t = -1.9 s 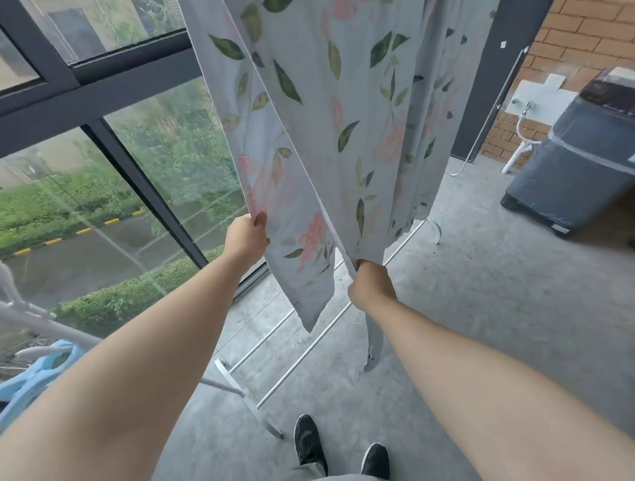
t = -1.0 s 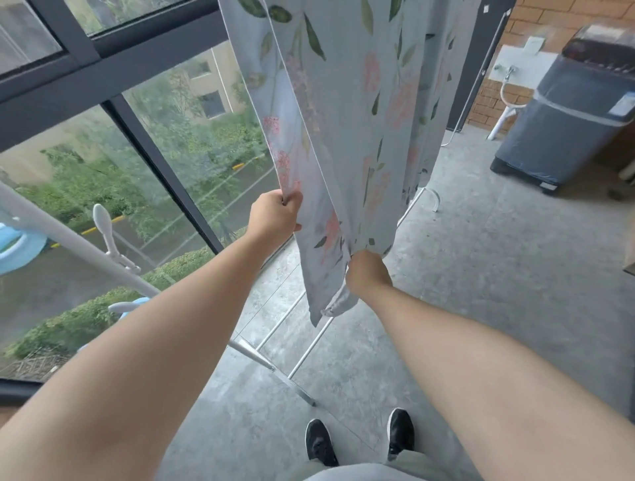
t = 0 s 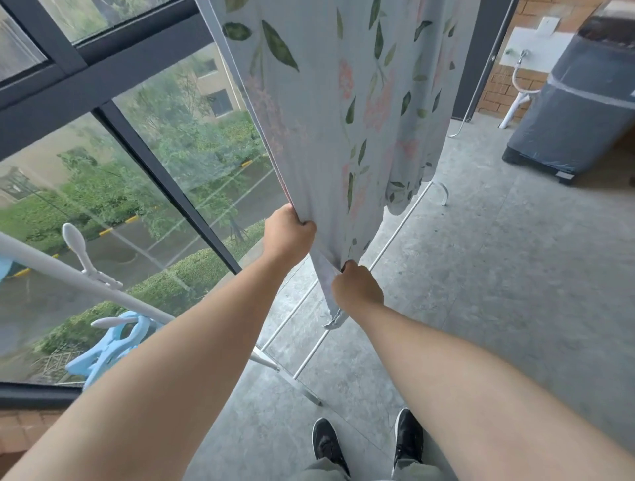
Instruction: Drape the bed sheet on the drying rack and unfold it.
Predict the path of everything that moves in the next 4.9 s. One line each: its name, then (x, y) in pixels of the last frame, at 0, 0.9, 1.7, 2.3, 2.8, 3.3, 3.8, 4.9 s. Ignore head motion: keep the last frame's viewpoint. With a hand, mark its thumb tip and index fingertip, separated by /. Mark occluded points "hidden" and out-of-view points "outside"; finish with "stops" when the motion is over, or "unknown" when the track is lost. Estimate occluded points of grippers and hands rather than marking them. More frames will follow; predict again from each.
floral bed sheet: (342, 109) (340, 233) (314, 256) (320, 271) (314, 270) (309, 272) (308, 262) (328, 23)
left hand: (302, 226)/(305, 228) (343, 278)/(340, 280) (320, 299)/(320, 293) (325, 290)/(316, 297) (320, 295)/(315, 300) (317, 288)/(316, 300) (311, 300)/(307, 302) outside
right hand: (345, 277)/(347, 273) (360, 326)/(357, 324) (329, 309)/(327, 310) (333, 296)/(327, 298) (324, 299)/(318, 300) (323, 311)/(315, 314) (319, 313)/(312, 317) (263, 55)/(261, 63)

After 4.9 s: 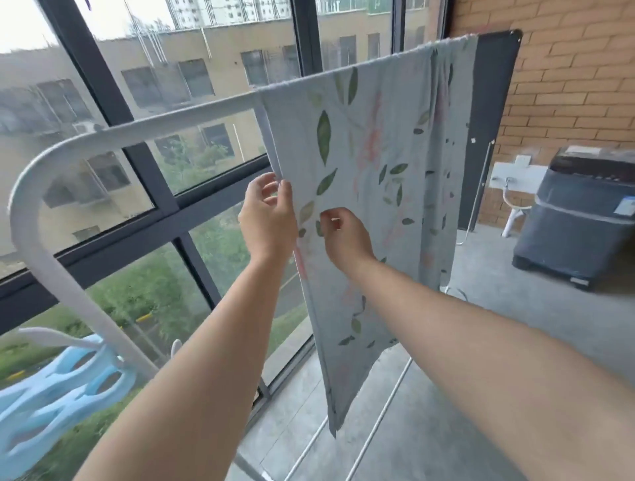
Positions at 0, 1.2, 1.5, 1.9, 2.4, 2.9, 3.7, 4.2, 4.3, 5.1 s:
floral bed sheet: (377, 198) (368, 166) (355, 176) (351, 216) (352, 222) (333, 272) (404, 181) (414, 144) (414, 139) (437, 131)
left hand: (283, 178)/(277, 176) (237, 85)/(244, 75) (211, 77)/(209, 86) (112, 101)/(117, 131) (79, 100)/(88, 121) (316, 108)/(324, 102) (472, 97)/(476, 96) (440, 44)/(437, 34) (438, 34)/(432, 29) (414, 32)/(394, 56)
right hand: (327, 212)/(322, 215) (255, 155)/(262, 180) (216, 183)/(227, 206) (148, 231)/(165, 246) (100, 222)/(137, 233) (282, 184)/(299, 196) (501, 143)/(494, 149) (467, 62)/(461, 72) (461, 49)/(455, 60) (432, 28)/(422, 50)

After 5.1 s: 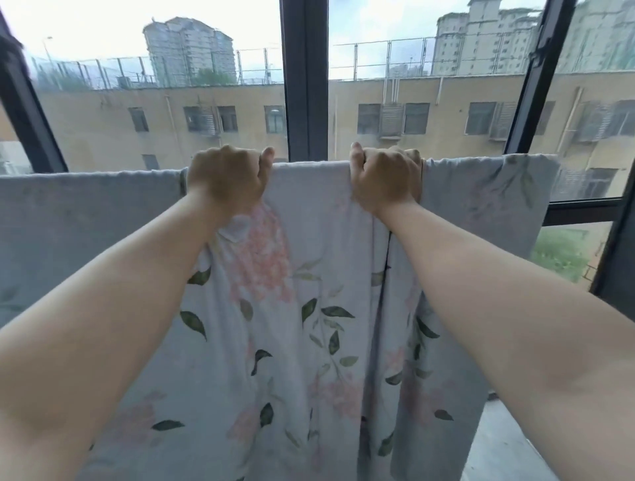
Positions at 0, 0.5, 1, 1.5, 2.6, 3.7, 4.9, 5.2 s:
floral bed sheet: (288, 317) (262, 324) (284, 321) (266, 323) (271, 317) (272, 312) (274, 318) (278, 323)
left hand: (268, 148)/(247, 175) (209, 136)/(201, 158) (319, 157)/(299, 182) (267, 155)/(250, 179) (255, 153)/(246, 176) (280, 146)/(261, 179) (219, 164)/(237, 160) (311, 155)/(300, 167)
right hand: (359, 144)/(363, 174) (368, 151)/(375, 172) (373, 150)/(378, 170) (372, 151)/(381, 175) (307, 152)/(316, 175) (304, 148)/(310, 171) (337, 150)/(345, 177) (347, 148)/(353, 171)

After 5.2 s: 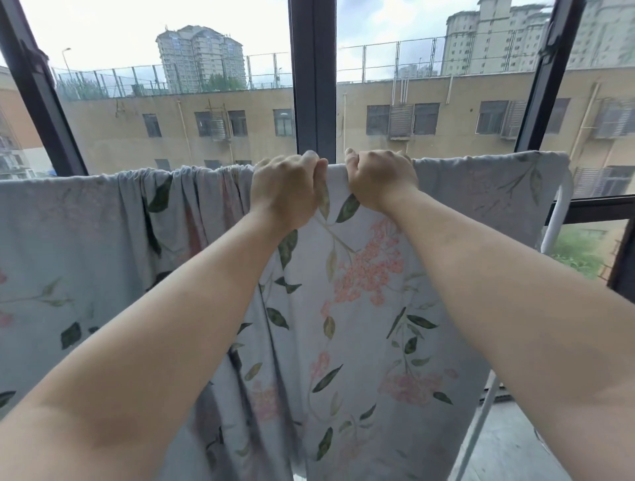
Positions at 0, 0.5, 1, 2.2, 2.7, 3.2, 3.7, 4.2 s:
floral bed sheet: (288, 317) (276, 318) (313, 311) (318, 307) (278, 294) (342, 282) (389, 331) (388, 341)
left hand: (318, 155)/(309, 167) (303, 161)/(284, 175) (315, 157)/(302, 181) (330, 149)/(311, 163) (385, 256)/(384, 224) (431, 403)/(445, 394) (465, 449)/(477, 448) (471, 433)/(465, 424)
right hand: (353, 148)/(360, 171) (339, 151)/(353, 183) (418, 154)/(426, 171) (434, 151)/(440, 177) (460, 192)/(476, 169) (503, 358)/(489, 347) (518, 400)/(498, 396) (528, 413)/(509, 411)

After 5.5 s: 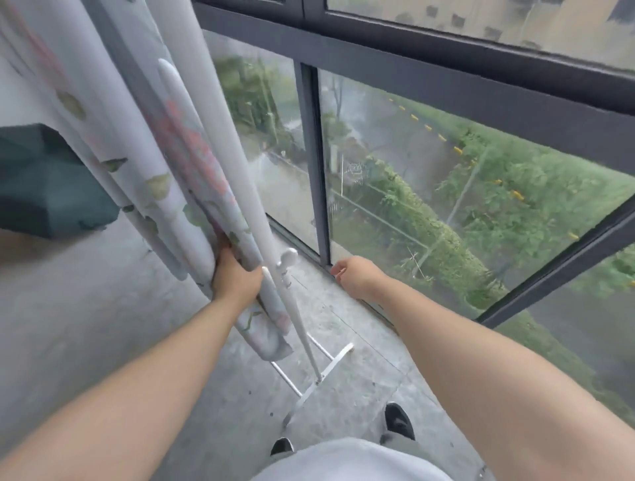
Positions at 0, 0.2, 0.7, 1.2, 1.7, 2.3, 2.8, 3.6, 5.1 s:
floral bed sheet: (159, 169) (183, 156) (205, 172) (205, 145) (234, 155) (187, 105) (176, 87) (130, 25) (172, 51)
left hand: (264, 263)/(241, 246) (270, 246)/(254, 243) (250, 198)/(254, 185) (230, 182)/(235, 168) (208, 102)/(224, 82) (66, 13)/outside outside outside outside
right hand: (350, 277)/(330, 276) (348, 259)/(325, 262) (277, 220)/(269, 209) (261, 141)/(269, 136) (149, 70)/(157, 21) outside outside outside outside

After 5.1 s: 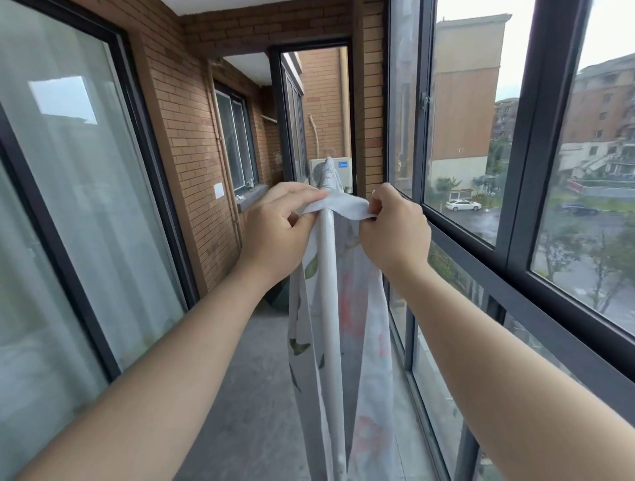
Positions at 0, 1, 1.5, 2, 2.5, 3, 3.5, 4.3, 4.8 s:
floral bed sheet: (342, 307) (345, 340) (349, 351) (346, 338) (350, 380) (327, 349) (318, 370) (290, 348) (280, 299)
left hand: (313, 207)/(324, 193) (332, 355)/(330, 352) (344, 440)/(340, 458) (325, 431)/(330, 421) (300, 306)/(315, 304) (326, 230)/(319, 210) (317, 239)/(319, 235) (269, 244)/(287, 243) (227, 322)/(234, 316)
right hand: (380, 220)/(376, 212) (349, 369)/(356, 355) (369, 452)/(371, 457) (367, 453)/(372, 452) (337, 328)/(345, 324) (343, 235)/(335, 228) (332, 255)/(338, 243) (315, 256)/(312, 233) (234, 307)/(232, 317)

